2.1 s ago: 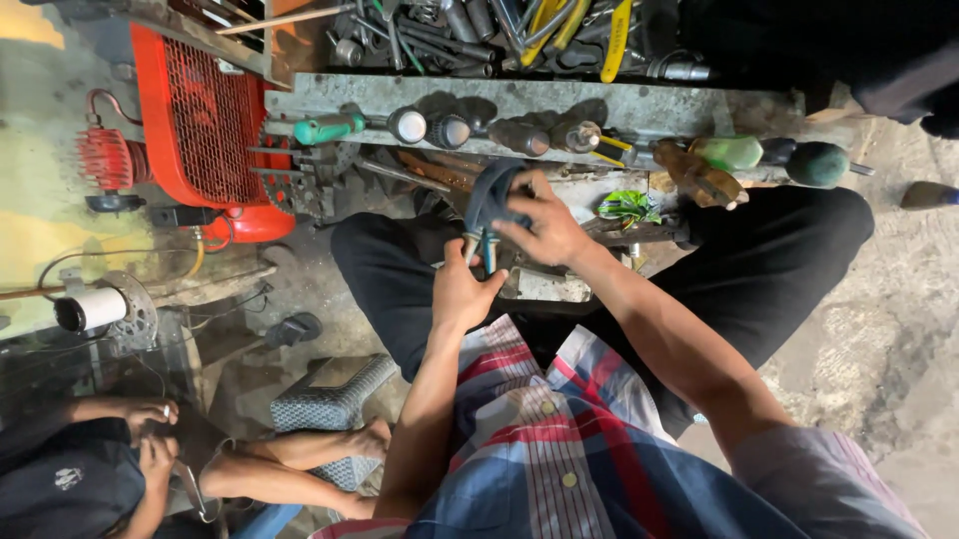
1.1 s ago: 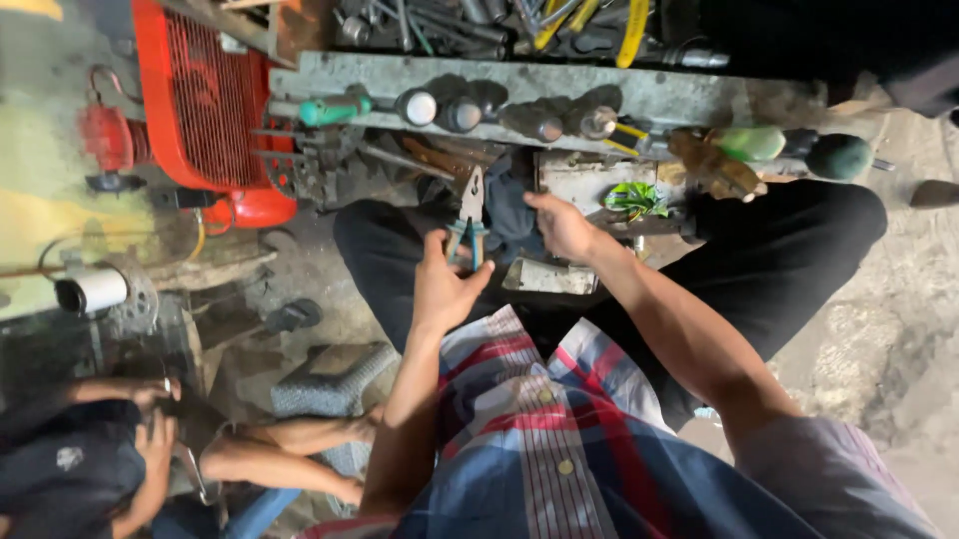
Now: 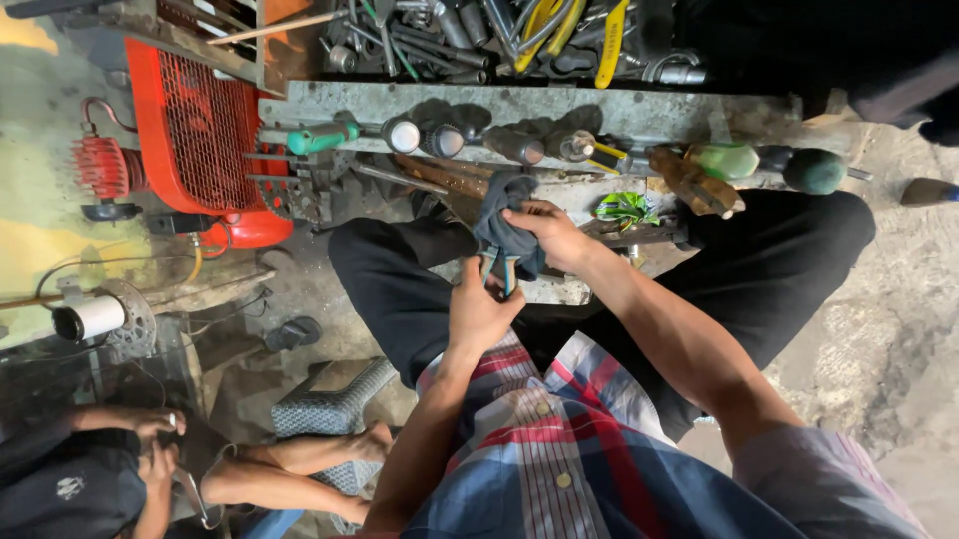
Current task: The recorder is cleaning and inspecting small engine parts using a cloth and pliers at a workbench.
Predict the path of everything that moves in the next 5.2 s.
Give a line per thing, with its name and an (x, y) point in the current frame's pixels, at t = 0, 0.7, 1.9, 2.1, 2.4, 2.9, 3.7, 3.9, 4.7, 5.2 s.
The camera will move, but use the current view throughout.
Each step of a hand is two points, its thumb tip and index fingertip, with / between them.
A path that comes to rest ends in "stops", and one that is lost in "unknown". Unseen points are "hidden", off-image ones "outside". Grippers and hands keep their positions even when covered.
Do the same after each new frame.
teal-handled combination pliers: (499, 252) (489, 254) (481, 252) (472, 260) (479, 254) (470, 257) (485, 252) (490, 250) (487, 261) (486, 253)
dark blue-grey cloth: (508, 219) (508, 217) (535, 183) (493, 218) (518, 195) (510, 202) (511, 205) (517, 201) (510, 211) (526, 201)
left hand: (519, 289)/(490, 263) (506, 292)/(473, 263) (472, 293)/(468, 261) (470, 289)/(465, 261) (464, 281)/(467, 268) (478, 276)/(464, 274) (473, 252)/(482, 270) (481, 254)/(488, 271) (478, 264)/(485, 275) (461, 266)/(487, 270)
right hand: (509, 214)/(497, 220) (498, 217)/(495, 222) (522, 194)/(543, 186) (491, 242)/(510, 227) (504, 216)/(522, 207) (503, 215)/(522, 206) (513, 211)/(530, 211) (526, 197)/(537, 201) (511, 216)/(520, 213) (526, 188)/(525, 186)

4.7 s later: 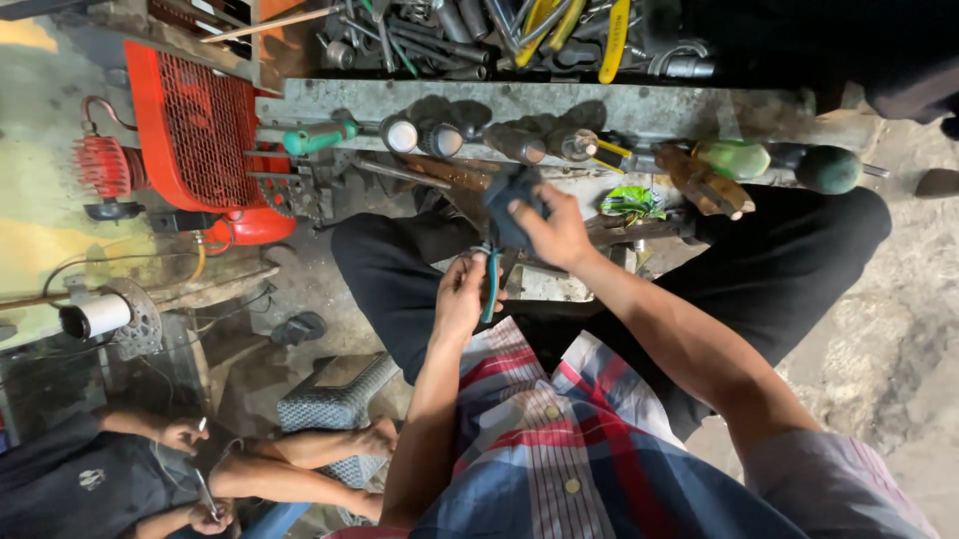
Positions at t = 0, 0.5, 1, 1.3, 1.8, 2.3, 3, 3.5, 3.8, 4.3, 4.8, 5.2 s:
teal-handled combination pliers: (489, 255) (487, 246) (488, 256) (487, 259) (481, 270) (499, 267) (484, 262) (491, 270) (487, 268) (488, 262) (476, 248) (473, 243)
dark blue-grey cloth: (512, 204) (528, 193) (499, 220) (497, 211) (494, 225) (519, 204) (502, 216) (498, 207) (509, 179) (497, 197) (507, 231) (511, 241)
left hand: (480, 257)/(487, 268) (462, 260)/(489, 263) (512, 284)/(494, 266) (505, 290)/(491, 269) (467, 275)/(491, 274) (475, 279)/(508, 283) (490, 273)/(490, 283) (481, 278)/(500, 295) (472, 277)/(494, 290) (473, 273)/(494, 278) (478, 254)/(470, 261) (469, 252)/(454, 256)
right hand: (513, 209)/(522, 206) (528, 180)/(528, 178) (498, 231)/(507, 221) (498, 227)/(509, 218) (493, 247)/(501, 231) (525, 186)/(516, 186) (494, 224)/(508, 239) (493, 219)/(496, 214) (498, 205)/(519, 199) (489, 221)/(500, 204) (500, 209)/(493, 219) (506, 209)/(493, 227)

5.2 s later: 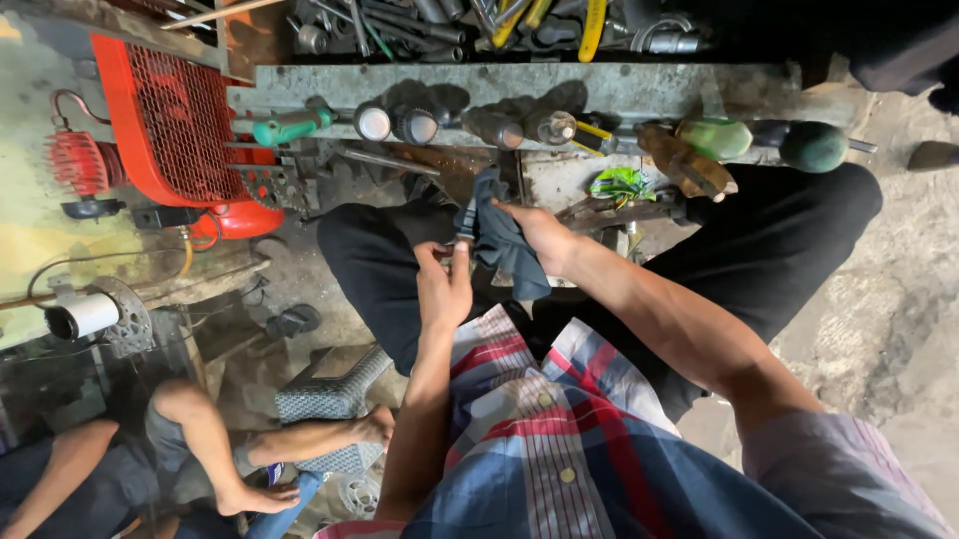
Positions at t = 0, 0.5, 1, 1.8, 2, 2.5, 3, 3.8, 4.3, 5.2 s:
teal-handled combination pliers: (465, 237) (466, 236) (468, 231) (465, 248) (466, 243) (473, 212) (472, 221) (430, 214) (462, 212) (481, 212)
dark blue-grey cloth: (502, 234) (501, 234) (503, 232) (502, 236) (501, 224) (514, 236) (502, 201) (489, 220) (501, 217) (514, 211)
left hand: (460, 246)/(445, 251) (467, 246)/(443, 240) (485, 255)/(447, 237) (471, 257)/(462, 259) (475, 254)/(462, 258) (478, 228)/(464, 229) (477, 232)/(445, 222) (412, 223)/(435, 222) (454, 225)/(471, 237) (452, 230)/(473, 243)
right hand: (496, 202)/(484, 221) (499, 199)/(478, 216) (496, 201)/(483, 218) (487, 213)/(482, 230) (486, 214)/(485, 226) (516, 196)/(491, 212) (501, 202)/(493, 207) (492, 224)/(483, 212) (491, 207)/(485, 209) (518, 179)/(490, 193)

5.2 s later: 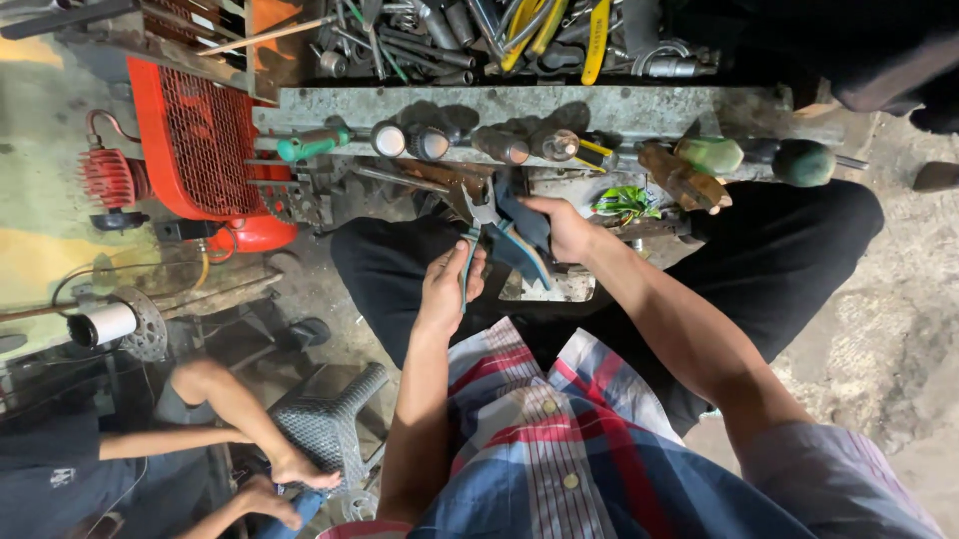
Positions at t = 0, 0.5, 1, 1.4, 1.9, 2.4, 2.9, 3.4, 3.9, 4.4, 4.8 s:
teal-handled combination pliers: (489, 228) (501, 239) (482, 244) (476, 242) (477, 244) (476, 244) (497, 251) (502, 251) (506, 246) (484, 234) (442, 230)
dark blue-grey cloth: (520, 228) (523, 261) (511, 262) (507, 239) (507, 227) (510, 236) (524, 271) (527, 278) (530, 269) (515, 243) (512, 258)
left hand: (460, 244)/(480, 257) (470, 248)/(489, 264) (456, 253)/(473, 267) (467, 252)/(479, 264) (475, 249)/(486, 263) (460, 251)/(476, 263) (468, 255)/(485, 272) (469, 258)/(484, 277) (475, 254)/(488, 277) (476, 250)/(480, 271) (428, 247)/(448, 267)
right hand: (525, 196)/(497, 209) (529, 214)/(498, 245) (504, 231)/(481, 249) (493, 238)/(489, 240) (494, 241)/(495, 231) (499, 228)/(501, 227) (523, 235)/(494, 255) (540, 232)/(497, 257) (548, 224)/(523, 253) (501, 251)/(497, 251) (501, 251)/(501, 255)

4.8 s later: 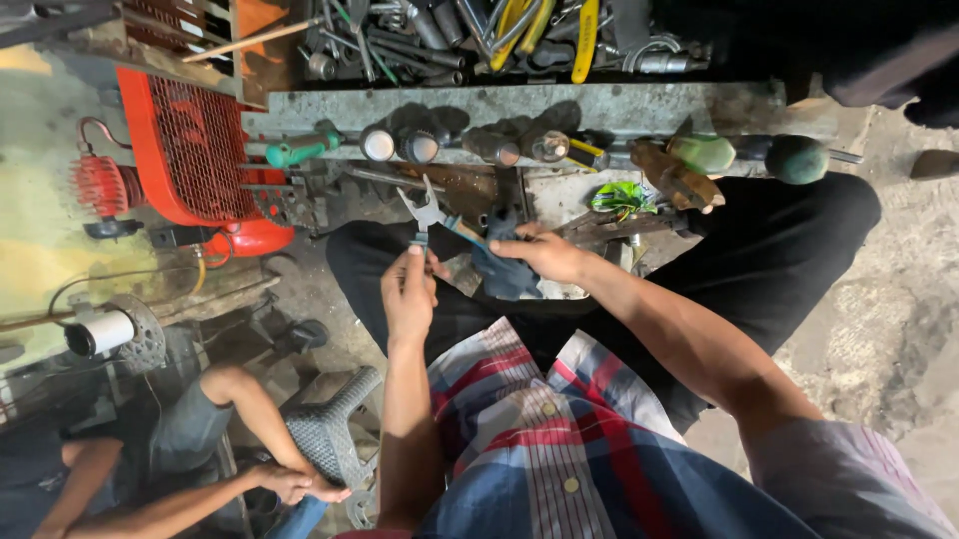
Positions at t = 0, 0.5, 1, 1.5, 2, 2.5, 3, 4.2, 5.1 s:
teal-handled combination pliers: (435, 231) (443, 226) (453, 212) (411, 226) (481, 249) (485, 242) (505, 243) (544, 234) (523, 241)
dark blue-grey cloth: (505, 258) (499, 238) (497, 244) (497, 238) (503, 215) (517, 209) (548, 239) (575, 223) (560, 265)
left hand: (420, 248)/(441, 268) (426, 242)/(443, 255) (443, 247)/(437, 250) (406, 237)/(423, 236) (482, 260)/(501, 267) (474, 249)/(491, 261) (498, 236)/(505, 256) (538, 234)/(553, 252) (521, 233)/(528, 253)
right hand: (494, 250)/(494, 255) (489, 242)/(494, 250) (486, 260)/(483, 253) (487, 271)/(489, 246) (496, 252)/(500, 234) (504, 247)/(510, 231) (545, 245)/(540, 239) (554, 239)/(579, 240) (575, 238)/(555, 245)

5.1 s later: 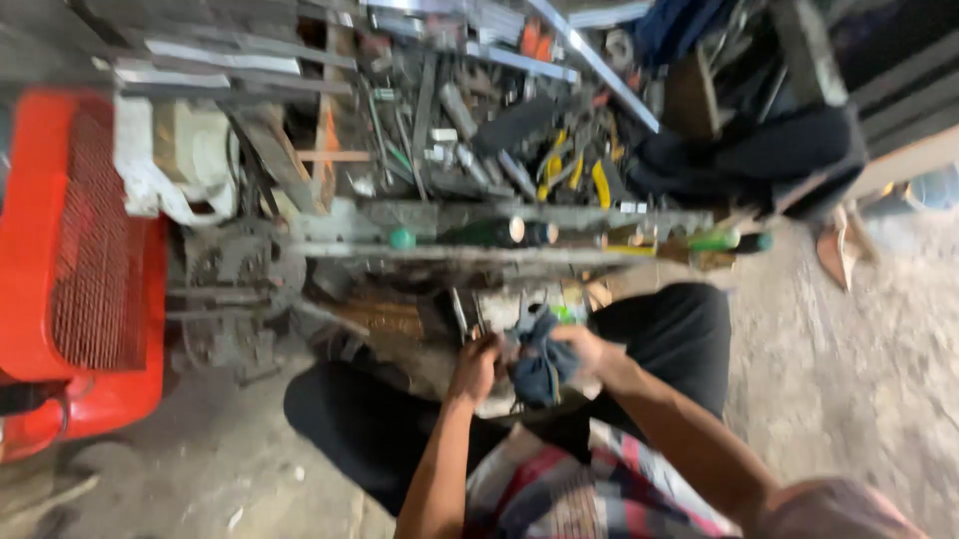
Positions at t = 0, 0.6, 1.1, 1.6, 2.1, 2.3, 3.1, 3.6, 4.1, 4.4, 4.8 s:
teal-handled combination pliers: (502, 341) (497, 328) (489, 329) (464, 312) (455, 312) (471, 315) (474, 330) (501, 345) (510, 342) (499, 336) (498, 352)
dark blue-grey cloth: (539, 356) (533, 346) (522, 315) (519, 359) (533, 340) (517, 340) (510, 330) (512, 328) (516, 325) (537, 314) (511, 334)
left hand: (500, 334)/(506, 352) (476, 331)/(491, 342) (478, 331)/(489, 345) (446, 324)/(464, 319) (482, 332)/(461, 311) (510, 341)/(476, 308) (493, 342)/(472, 326) (507, 350)/(494, 332) (532, 361)/(508, 344) (512, 355)/(497, 352) (518, 370)/(503, 365)
right hand: (551, 330)/(529, 341) (529, 341)/(521, 341) (513, 338)/(529, 333) (518, 366)/(513, 360) (554, 352)/(530, 330) (537, 365)/(517, 337) (523, 338)/(523, 340) (510, 333)/(492, 340) (492, 339)/(494, 324) (519, 319)/(500, 318) (497, 363)/(495, 337)

